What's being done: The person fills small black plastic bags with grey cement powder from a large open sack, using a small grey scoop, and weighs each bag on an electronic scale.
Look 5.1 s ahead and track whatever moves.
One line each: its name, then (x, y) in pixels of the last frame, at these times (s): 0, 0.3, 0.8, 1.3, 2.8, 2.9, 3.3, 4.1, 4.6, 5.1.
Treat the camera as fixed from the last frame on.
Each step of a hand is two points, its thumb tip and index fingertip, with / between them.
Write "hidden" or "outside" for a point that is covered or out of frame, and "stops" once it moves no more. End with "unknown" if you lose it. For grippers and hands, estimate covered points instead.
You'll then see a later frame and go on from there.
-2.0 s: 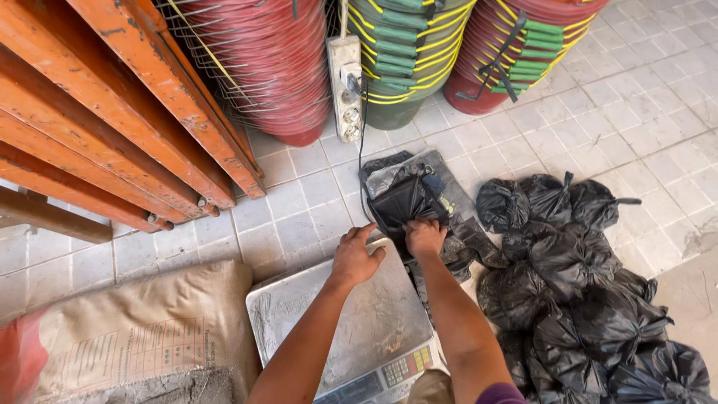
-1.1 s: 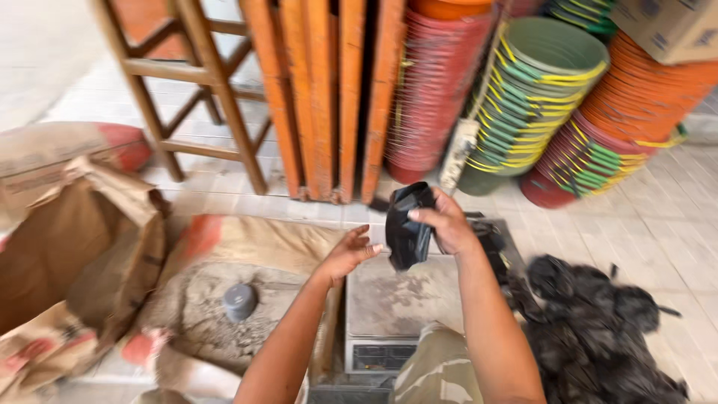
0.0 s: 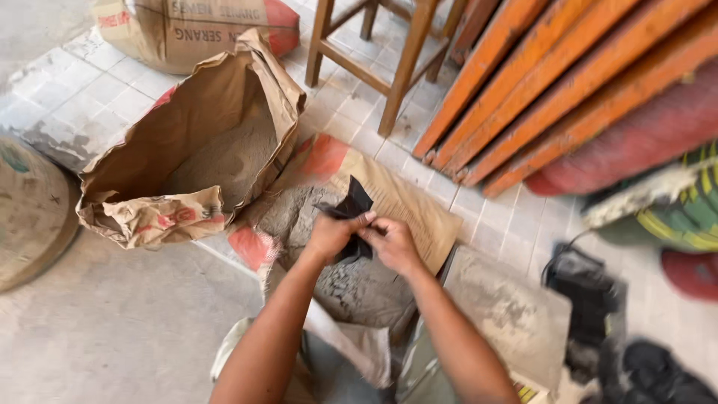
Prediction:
small black plastic bag: (351, 215) (360, 221) (375, 219) (386, 236) (428, 296) (429, 300) (421, 299) (404, 257) (425, 305) (422, 286)
left hand: (375, 218)/(362, 215) (371, 219)/(358, 215) (394, 227)/(376, 220) (400, 241)/(383, 237) (414, 275)/(415, 262) (418, 278)/(419, 265) (421, 287)/(420, 274) (390, 282)/(396, 274) (417, 282)/(432, 264) (425, 278)/(430, 249)
right hand: (358, 230)/(363, 236) (370, 235)/(367, 238) (470, 310)/(464, 303) (401, 248)/(401, 251) (464, 308)/(459, 296) (463, 310)/(460, 303) (433, 306)/(435, 287) (401, 269)/(404, 262) (449, 300)/(439, 276) (444, 292)/(432, 273)

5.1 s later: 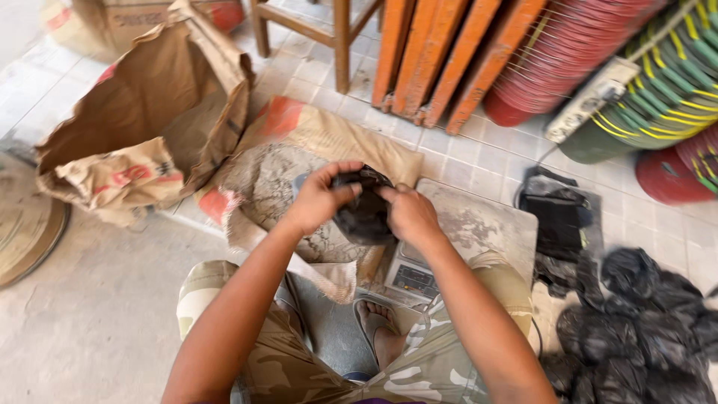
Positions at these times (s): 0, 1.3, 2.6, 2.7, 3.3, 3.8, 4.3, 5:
small black plastic bag: (363, 205) (312, 181) (309, 166) (315, 166) (330, 174) (324, 188) (324, 192) (313, 188)
left hand: (358, 192)/(360, 166) (296, 185)/(291, 146) (296, 168)/(299, 131) (297, 166)/(304, 135) (317, 187)/(306, 136) (305, 182)/(311, 176) (291, 190)/(306, 167) (286, 189)/(294, 171)
right hand: (389, 211)/(378, 197) (340, 186)/(329, 175) (335, 167)/(322, 158) (341, 170)/(330, 162) (341, 180)/(351, 155) (356, 191)/(342, 187) (355, 209)/(348, 180) (334, 205)/(336, 164)

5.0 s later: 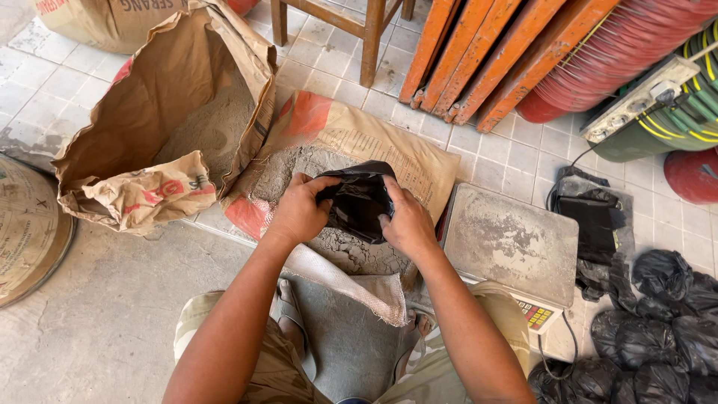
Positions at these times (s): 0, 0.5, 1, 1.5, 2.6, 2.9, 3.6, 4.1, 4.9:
small black plastic bag: (359, 201) (351, 201) (335, 184) (331, 165) (349, 187) (361, 180) (350, 173) (344, 173) (332, 193)
small grey scoop cup: hidden hidden hidden hidden (390, 195) (380, 204) (358, 220) (360, 219) (349, 173)
left hand: (329, 202)/(338, 182) (331, 209)/(336, 184) (296, 183)/(304, 167) (298, 163)/(299, 147) (330, 187)/(324, 151) (326, 184)/(334, 148) (324, 176)/(316, 145) (318, 173)/(314, 147) (317, 180)/(315, 154)
right hand: (384, 219)/(385, 175) (378, 209)/(378, 170) (374, 183)/(376, 167) (329, 205)/(339, 187) (386, 216)/(396, 184) (385, 217)/(408, 186) (353, 236)/(369, 213) (349, 219)/(363, 206) (326, 191)/(362, 164)

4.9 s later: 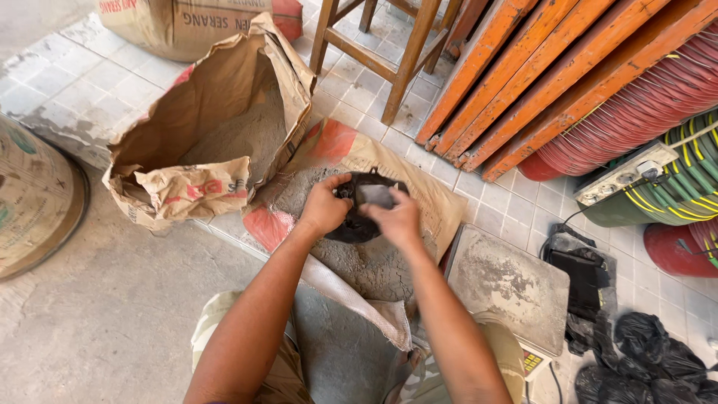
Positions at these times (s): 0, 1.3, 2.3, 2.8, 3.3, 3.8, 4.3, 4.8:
small black plastic bag: (359, 213) (375, 214) (351, 234) (367, 229) (352, 228) (336, 223) (348, 210) (336, 225)
small grey scoop cup: (376, 198) (428, 239) (389, 238) (394, 219) (372, 209) (372, 202) (372, 197) (353, 192)
left hand: (349, 199)/(349, 175) (363, 192)/(360, 172) (337, 207)/(352, 193) (366, 208)/(381, 181) (356, 192)/(362, 172) (343, 195)/(359, 183) (325, 208)/(340, 195) (323, 204)/(329, 182)
right hand: (354, 211)/(386, 191) (414, 252)/(444, 234) (376, 238)/(397, 239) (407, 213)/(408, 217) (385, 199)/(386, 208) (348, 210)/(352, 215) (372, 214)/(379, 181) (355, 215)/(355, 191)

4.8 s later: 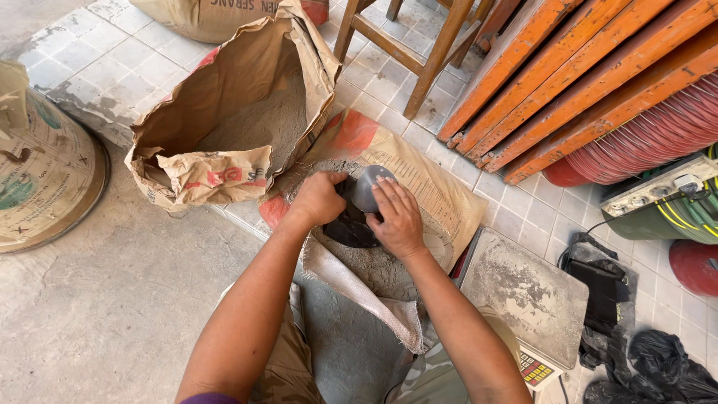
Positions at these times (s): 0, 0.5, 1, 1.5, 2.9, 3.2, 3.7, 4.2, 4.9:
small black plastic bag: (351, 220) (371, 213) (369, 215) (358, 213) (374, 219) (370, 221) (348, 212) (356, 218) (362, 213)
small grey scoop cup: (371, 187) (440, 193) (406, 194) (399, 211) (431, 210) (404, 201) (404, 193) (405, 184) (417, 239)
left hand: (340, 198)/(347, 175) (340, 193)/(349, 185) (337, 210)/(344, 193) (327, 183)/(333, 171) (356, 200)/(360, 172) (360, 199)/(362, 170) (349, 183)/(345, 167) (342, 180)/(337, 164) (348, 178)/(343, 165)
right hand: (371, 211)/(373, 186) (432, 208)/(463, 188) (405, 217)/(412, 189) (397, 236)/(398, 207) (446, 205)/(447, 203) (422, 193)/(426, 195) (352, 218)/(357, 194) (392, 202)/(429, 181) (410, 252)/(430, 231)

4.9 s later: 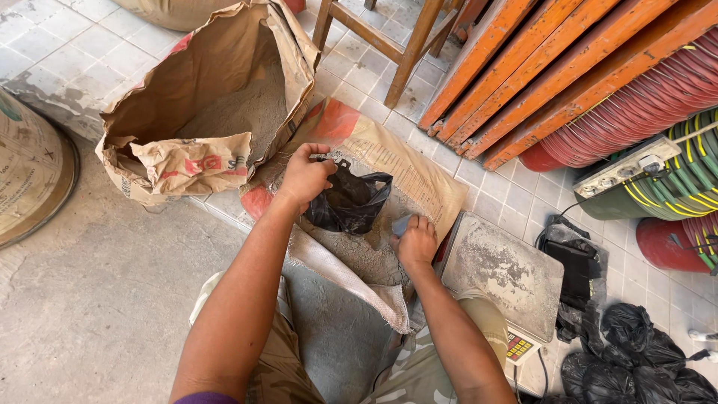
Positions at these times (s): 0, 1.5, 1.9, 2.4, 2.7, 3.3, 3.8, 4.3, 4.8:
small black plastic bag: (348, 200) (331, 211) (336, 208) (351, 202) (353, 206) (364, 182) (366, 193) (363, 196) (372, 196)
small grey scoop cup: (402, 226) (351, 181) (361, 181) (391, 225) (383, 238) (383, 238) (377, 230) (373, 228) (370, 225)
left hand: (332, 165)/(327, 152) (338, 166)/(325, 148) (339, 160)/(328, 150) (344, 171)/(337, 157) (353, 172)/(345, 153) (349, 161)/(341, 138) (349, 162)/(339, 137) (358, 157)/(348, 125) (365, 164)/(355, 125)
right hand: (395, 239)/(414, 218) (342, 195)/(368, 168) (354, 191)/(382, 177) (394, 218)/(407, 218) (366, 195)/(377, 200) (398, 168)/(393, 178) (371, 237)/(389, 225) (370, 226)/(385, 211) (361, 234)/(368, 219)

